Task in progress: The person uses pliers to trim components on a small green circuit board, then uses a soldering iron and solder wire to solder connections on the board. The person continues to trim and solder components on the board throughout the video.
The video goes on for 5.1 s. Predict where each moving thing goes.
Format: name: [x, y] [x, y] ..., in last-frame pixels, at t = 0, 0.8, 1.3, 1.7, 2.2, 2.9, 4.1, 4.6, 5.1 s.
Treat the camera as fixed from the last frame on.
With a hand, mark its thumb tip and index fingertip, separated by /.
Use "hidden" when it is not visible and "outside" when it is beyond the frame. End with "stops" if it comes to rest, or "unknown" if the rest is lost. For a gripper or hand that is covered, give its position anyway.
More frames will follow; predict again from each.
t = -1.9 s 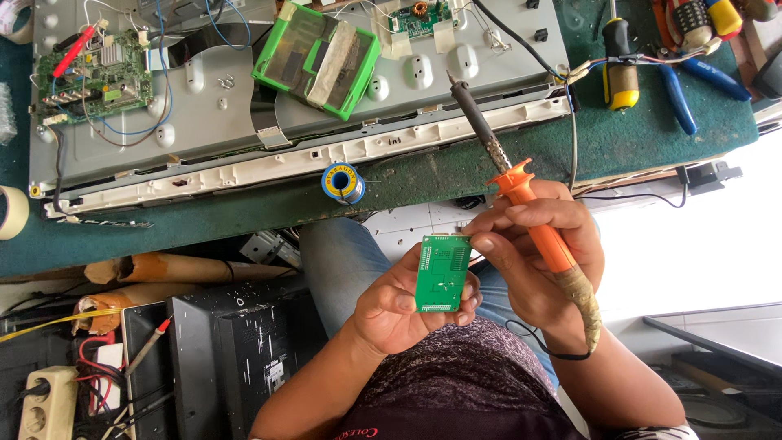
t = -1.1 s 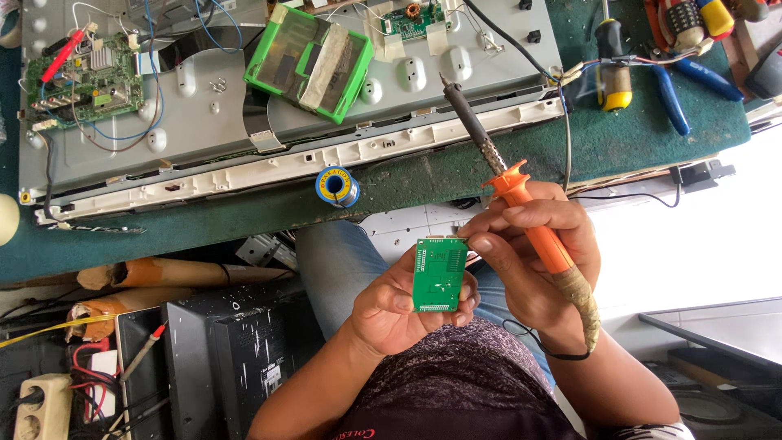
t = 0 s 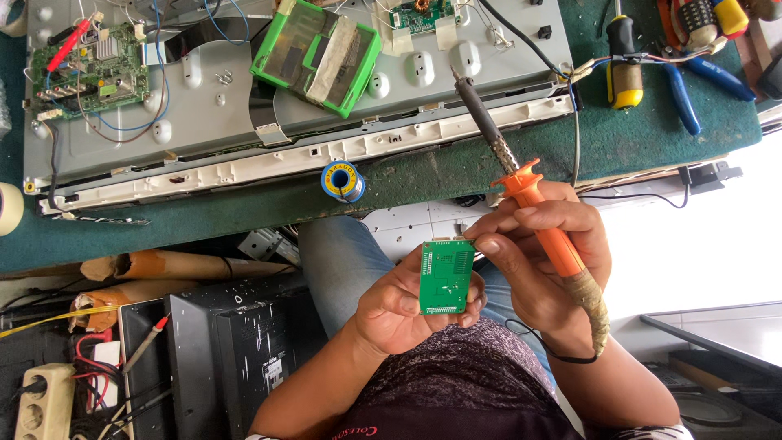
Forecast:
small green circuit board: [446, 276] [446, 279] [445, 273] [441, 274] [437, 266] [445, 271] [434, 270] [436, 269] [436, 262]
orange-handled soldering iron: [523, 187] [524, 190] [532, 212] [534, 248] [525, 259] [518, 208] [514, 247] [513, 248] [513, 263]
left hand: [418, 308]/[464, 254] [416, 308]/[459, 257] [408, 294]/[451, 244] [408, 265]/[449, 223] [406, 250]/[442, 213] [421, 292]/[458, 257] [405, 259]/[442, 232] [406, 258]/[440, 231] [404, 263]/[459, 231]
right hand: [485, 242]/[528, 222] [485, 245]/[529, 226] [478, 279]/[537, 255] [479, 286]/[532, 292] [471, 296]/[513, 305] [468, 256]/[518, 248] [468, 288]/[511, 289] [468, 286]/[510, 288] [479, 305]/[504, 293]

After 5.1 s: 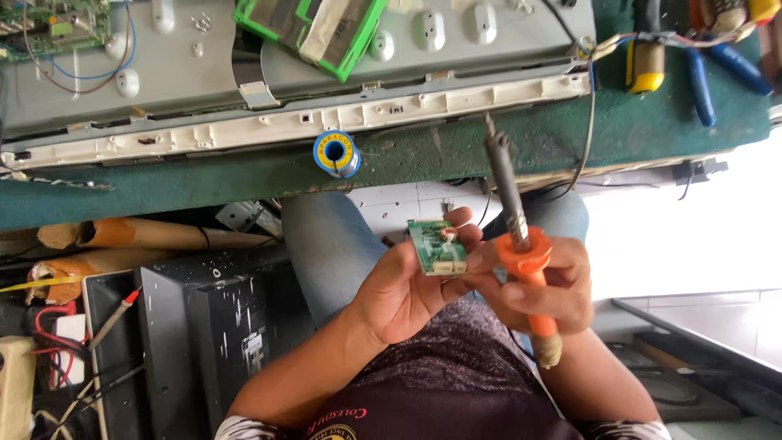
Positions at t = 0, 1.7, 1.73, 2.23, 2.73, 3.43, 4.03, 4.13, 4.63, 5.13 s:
small green circuit board: [436, 247] hidden hidden [224, 162] [263, 163] [364, 205] [368, 223] [369, 224] stops
orange-handled soldering iron: [523, 253] outside outside outside outside outside hidden hidden hidden hidden
blue-handled cutting pliers: [710, 61] [710, 61] [710, 61] [710, 61] [776, 126] [505, 317] [457, 312] [455, 312] [448, 303] [451, 303]
right hand: [483, 295]/[513, 285] outside outside [775, 55]/[779, 82] outside [505, 297]/[515, 271] [444, 283]/[469, 260] [443, 283]/[471, 263] stops

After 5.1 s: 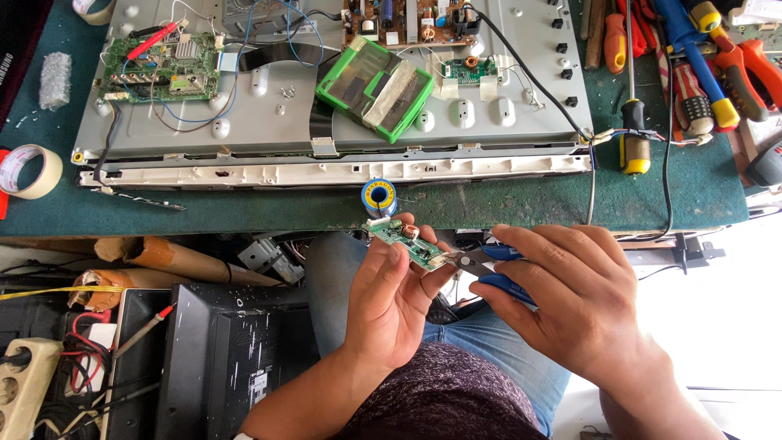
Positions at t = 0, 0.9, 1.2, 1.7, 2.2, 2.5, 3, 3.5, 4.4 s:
small green circuit board: [407, 242] [420, 243] [428, 243] [436, 245] [435, 246] [440, 249] [452, 253] [454, 257] [417, 249]
blue-handled cutting pliers: [491, 265] [504, 276] [511, 276] [517, 270] [520, 272] [521, 276] [531, 280] [538, 275] [525, 285]
left hand: [400, 249]/[409, 223] [416, 248]/[426, 222] [418, 243]/[443, 224] [425, 243]/[450, 238] [428, 246]/[447, 234] [432, 247]/[451, 239] [440, 250]/[454, 256] [444, 250]/[471, 246] [419, 270]/[410, 211]
right hand: [471, 286]/[498, 274] [484, 294]/[525, 290] [486, 295]/[519, 285] [491, 286]/[525, 283] [490, 289]/[522, 284] [492, 291]/[530, 292] [496, 297]/[537, 295] [498, 298]/[532, 285] [490, 310]/[513, 301]

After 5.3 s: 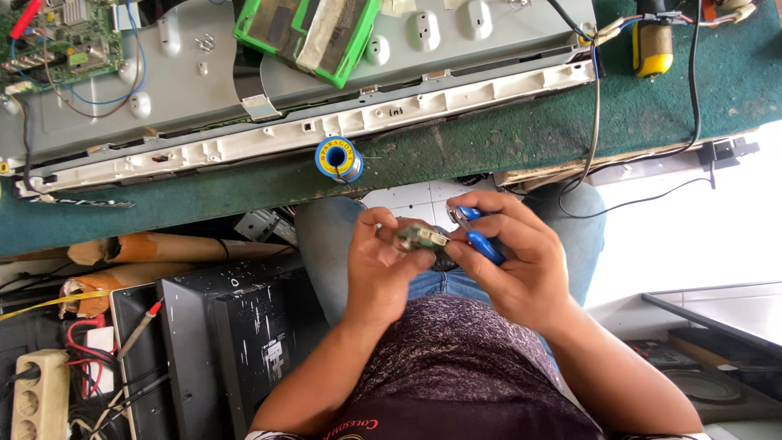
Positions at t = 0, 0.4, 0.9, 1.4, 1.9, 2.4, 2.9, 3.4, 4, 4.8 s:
small green circuit board: [415, 237] [414, 251] [415, 256] [418, 258] [423, 255] [422, 248] [423, 245] [412, 239] [418, 246] [425, 248]
blue-handled cutting pliers: [472, 229] [496, 240] [484, 256] [481, 253] [479, 249] [481, 244] [483, 242] [472, 252] [480, 242] [480, 245]
left hand: [429, 257]/[397, 219] [426, 263]/[414, 243] [428, 266]/[416, 247] [431, 264]/[420, 248] [429, 261]/[424, 244] [432, 255]/[423, 237] [432, 254]/[417, 237] [419, 246]/[408, 228] [427, 254]/[412, 239] [433, 256]/[424, 238]
right hand: [448, 246]/[457, 239] [472, 261]/[484, 244] [469, 274]/[491, 254] [470, 275]/[488, 255] [469, 273]/[486, 247] [468, 266]/[482, 239] [469, 263]/[485, 239] [458, 270]/[471, 252] [467, 256]/[471, 226] [470, 262]/[469, 231]

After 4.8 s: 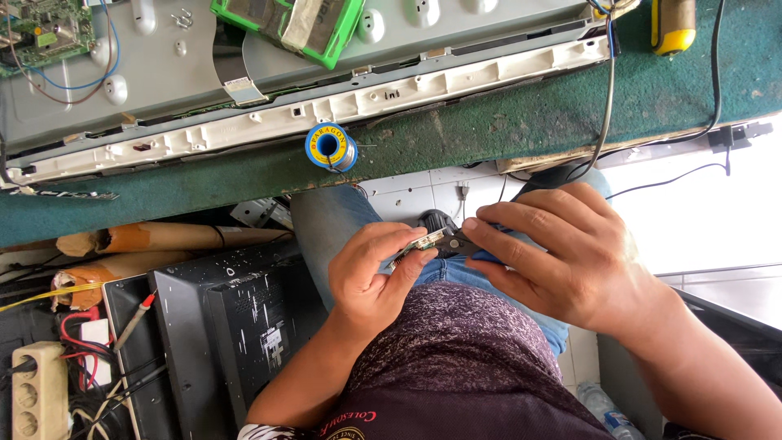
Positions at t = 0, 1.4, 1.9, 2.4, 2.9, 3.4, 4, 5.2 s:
small green circuit board: [422, 244] [414, 233] [416, 235] [392, 222] [387, 219] [389, 218] [398, 220] [399, 242]
blue-handled cutting pliers: [479, 244] [472, 248] [470, 258] [471, 270] [474, 270] [477, 268] [468, 275] [481, 204]
left hand: [429, 252]/[420, 234] [415, 248]/[400, 237] [413, 254]/[405, 244] [405, 258]/[406, 259] [404, 254]/[405, 257] [403, 254]/[407, 258] [408, 253]/[406, 255] [409, 350]/[373, 210]
right hand: [469, 262]/[468, 230] [462, 269]/[468, 232] [451, 270]/[459, 234] [458, 289]/[455, 251] [460, 288]/[448, 255] [463, 286]/[447, 254] [454, 290]/[444, 267] [449, 235]/[450, 204]

